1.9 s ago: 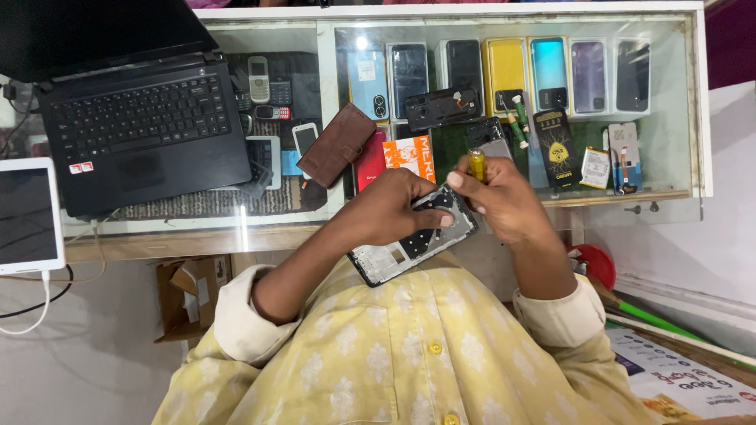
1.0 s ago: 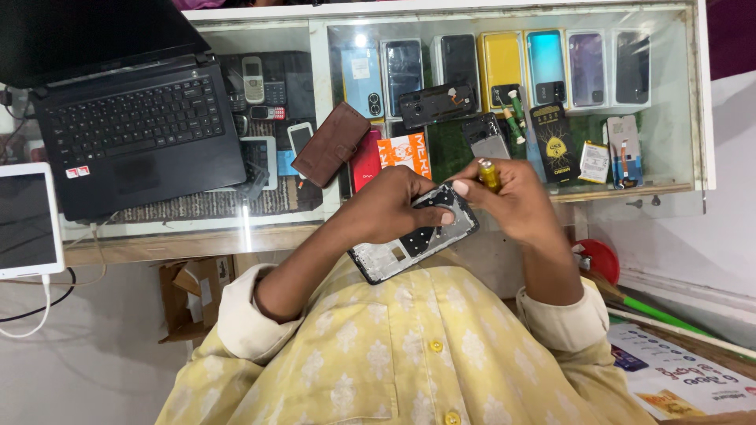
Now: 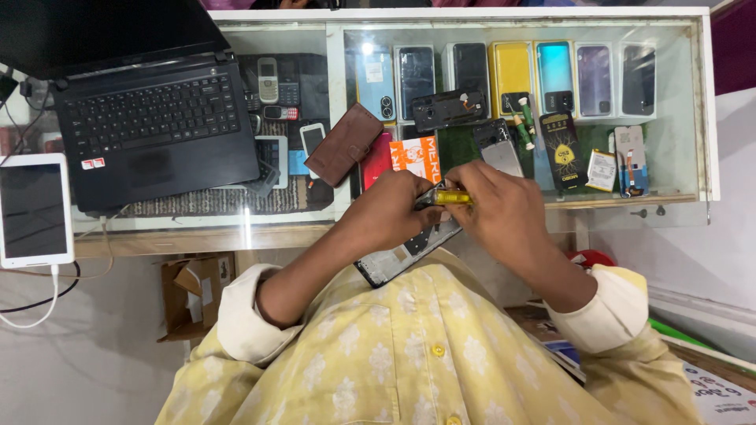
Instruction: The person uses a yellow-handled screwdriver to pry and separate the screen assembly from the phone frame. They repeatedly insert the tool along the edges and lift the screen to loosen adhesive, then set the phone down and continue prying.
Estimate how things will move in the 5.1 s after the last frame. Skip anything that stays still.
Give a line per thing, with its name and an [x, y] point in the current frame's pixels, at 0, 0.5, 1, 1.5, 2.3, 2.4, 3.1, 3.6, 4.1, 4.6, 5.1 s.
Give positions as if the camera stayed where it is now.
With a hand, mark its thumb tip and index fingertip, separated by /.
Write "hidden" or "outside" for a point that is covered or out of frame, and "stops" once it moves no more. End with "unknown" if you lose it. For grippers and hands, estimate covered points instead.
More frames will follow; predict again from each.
gray and black phone frame: [409, 240] [403, 245] [406, 246] [399, 250] [371, 194] [367, 195] [397, 148] [465, 148] [384, 124] [371, 161] [398, 175]
yellow-handled screwdriver: [448, 197] [469, 192] [476, 188] [483, 191] [468, 207] [461, 206] [501, 190] [566, 172] [502, 152] [429, 187] [456, 119]
left hand: [441, 217]/[432, 207] [434, 225]/[420, 216] [437, 227]/[424, 220] [434, 237]/[417, 231] [261, 149]/[357, 142] [256, 191]/[359, 146] [435, 167]/[422, 137] [512, 167]/[497, 148] [425, 144]/[416, 141] [394, 177]/[385, 173] [416, 184]/[409, 182]
right hand: [448, 204]/[454, 182] [445, 190]/[448, 182] [449, 182]/[449, 186] [475, 186]/[455, 196] [448, 198]/[446, 188] [446, 194]/[443, 185] [462, 192]/[466, 180] [538, 174]/[530, 179] [470, 148]/[470, 155] [424, 189]/[418, 178] [449, 128]/[450, 102]

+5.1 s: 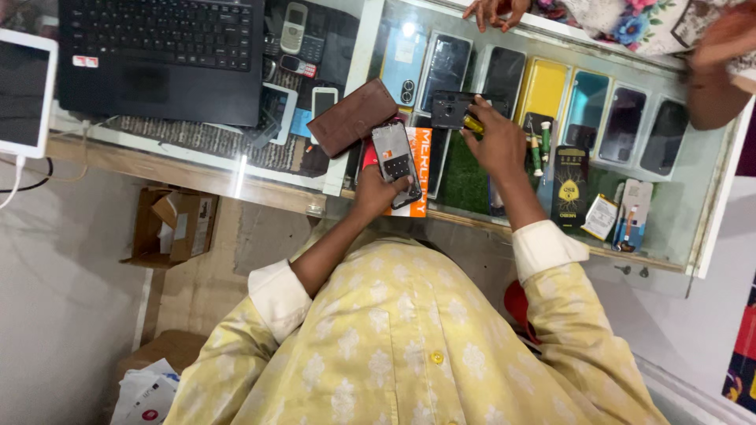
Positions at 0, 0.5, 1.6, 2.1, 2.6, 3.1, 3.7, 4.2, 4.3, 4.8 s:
gray and black phone frame: [397, 164] [393, 159] [390, 149] stops
yellow-handled screwdriver: [472, 123] [497, 129] [440, 209] [431, 212] stops
black phone back cover: [468, 111] [485, 96] stops
left hand: [413, 178]/[406, 174] [411, 175]/[404, 170] [403, 166]/[396, 165] stops
right hand: [462, 130]/[471, 104] [482, 126]/[492, 119] [429, 197]/[437, 195] [421, 203]/[430, 194] stops

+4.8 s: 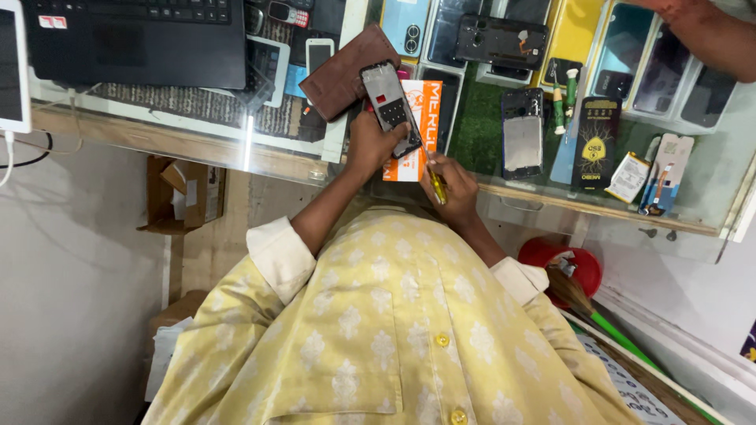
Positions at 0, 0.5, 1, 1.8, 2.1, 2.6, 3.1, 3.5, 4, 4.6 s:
gray and black phone frame: [391, 109] [389, 108] [389, 110] [389, 110] [388, 110] [389, 112] [389, 112] [391, 111] [403, 107] [415, 127]
yellow-handled screwdriver: [435, 181] [428, 173] [432, 174] [426, 161] [425, 161] [430, 169] [425, 159] [580, 102] [749, 92] [631, 206]
left hand: [405, 128]/[398, 131] [405, 128]/[396, 131] [405, 126]/[395, 122] [406, 127]/[393, 127] [407, 128]/[396, 129] [404, 128]/[392, 125] [405, 129]/[395, 126] [407, 131]/[397, 130] [420, 128]/[415, 123] [428, 149]/[420, 153]
right hand: [423, 170]/[432, 164] [419, 167]/[426, 159] [421, 166]/[428, 159] [418, 160]/[425, 146] [416, 158]/[423, 147] [417, 160]/[423, 146] [415, 153]/[423, 144] [569, 96]/[583, 67] outside [618, 207]/[601, 179]

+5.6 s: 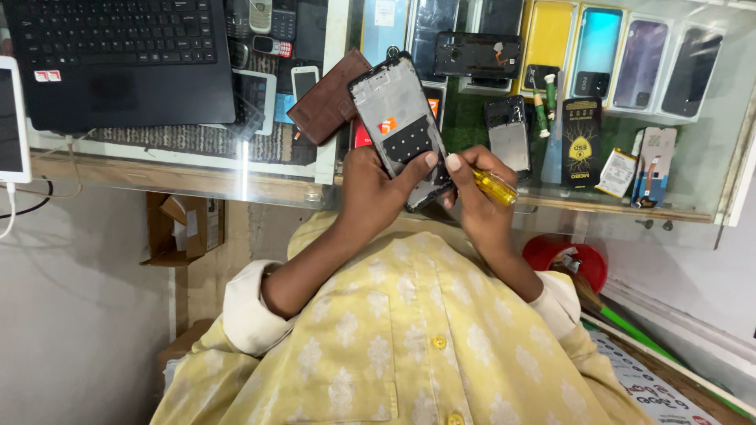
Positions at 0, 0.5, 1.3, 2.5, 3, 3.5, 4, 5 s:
gray and black phone frame: [404, 133] [412, 142] [395, 154] [395, 173] [400, 174] [396, 175] [402, 173] [403, 150]
yellow-handled screwdriver: [489, 184] [503, 197] [486, 212] [517, 203] [477, 185] [474, 189] [496, 168] [468, 155]
left hand: [431, 158]/[422, 166] [443, 170]/[439, 178] [427, 181]/[425, 183] [424, 199]/[427, 196] [430, 202]/[426, 207] [427, 199]/[417, 191] [433, 199]/[422, 186] [431, 173]/[423, 167]
right hand: [451, 158]/[451, 171] [460, 161]/[465, 184] [451, 188]/[453, 197] [475, 179]/[473, 203] [452, 193]/[450, 191] [450, 197]/[448, 189] [471, 169]/[466, 176] [445, 159]/[444, 163]

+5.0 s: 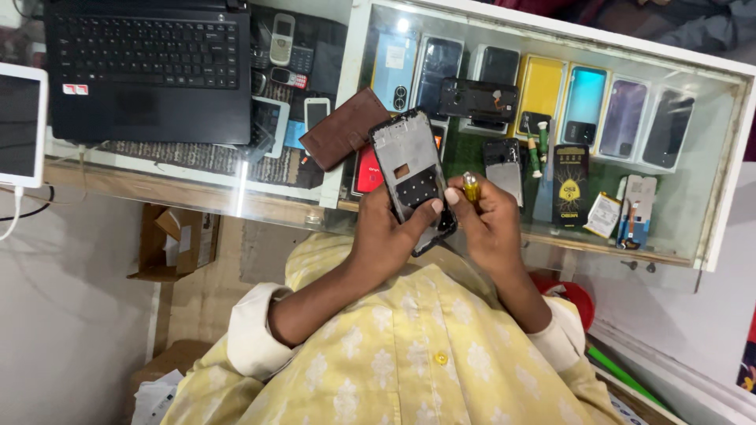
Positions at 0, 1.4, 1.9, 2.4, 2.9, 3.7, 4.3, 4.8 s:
gray and black phone frame: [413, 181] [417, 192] [417, 204] [415, 216] [421, 225] [419, 224] [432, 215] [417, 220]
yellow-handled screwdriver: [471, 189] [467, 180] [467, 192] [503, 198] [478, 213] [487, 210] [499, 201] [471, 205]
left hand: [438, 203]/[431, 198] [439, 217]/[433, 208] [439, 229]/[433, 219] [438, 241]/[432, 233] [443, 251]/[437, 232] [440, 247]/[438, 228] [452, 241]/[450, 227] [438, 247]/[427, 236]
right hand: [451, 192]/[449, 195] [448, 178]/[454, 201] [446, 188]/[451, 206] [482, 194]/[476, 214] [450, 206]/[453, 220] [457, 208]/[458, 217] [477, 199]/[469, 204] [440, 210]/[443, 199]

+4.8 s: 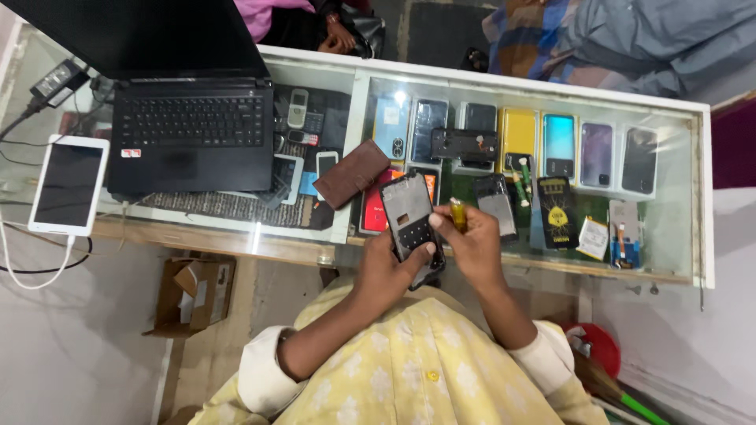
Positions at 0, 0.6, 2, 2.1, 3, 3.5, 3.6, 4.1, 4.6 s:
gray and black phone frame: [413, 228] [409, 246] [407, 208] [407, 210] [414, 222] [407, 219] [406, 218] [411, 215] [409, 222]
yellow-handled screwdriver: [458, 215] [423, 240] [441, 186] [440, 187] [452, 206] [440, 201] [438, 199] [441, 198] [439, 209]
left hand: [431, 246]/[422, 239] [420, 266]/[409, 257] [415, 222]/[406, 229] [417, 225]/[407, 233] [424, 239]/[418, 238] [412, 221]/[409, 205] [411, 221]/[407, 204] [417, 218]/[408, 183] [414, 223]/[400, 187]
right hand: [432, 219]/[435, 213] [426, 249]/[435, 231] [425, 189]/[423, 197] [423, 189]/[422, 201] [434, 210]/[433, 214] [425, 201]/[425, 206] [421, 199]/[419, 206] [428, 199]/[424, 205] [425, 207]/[426, 213]

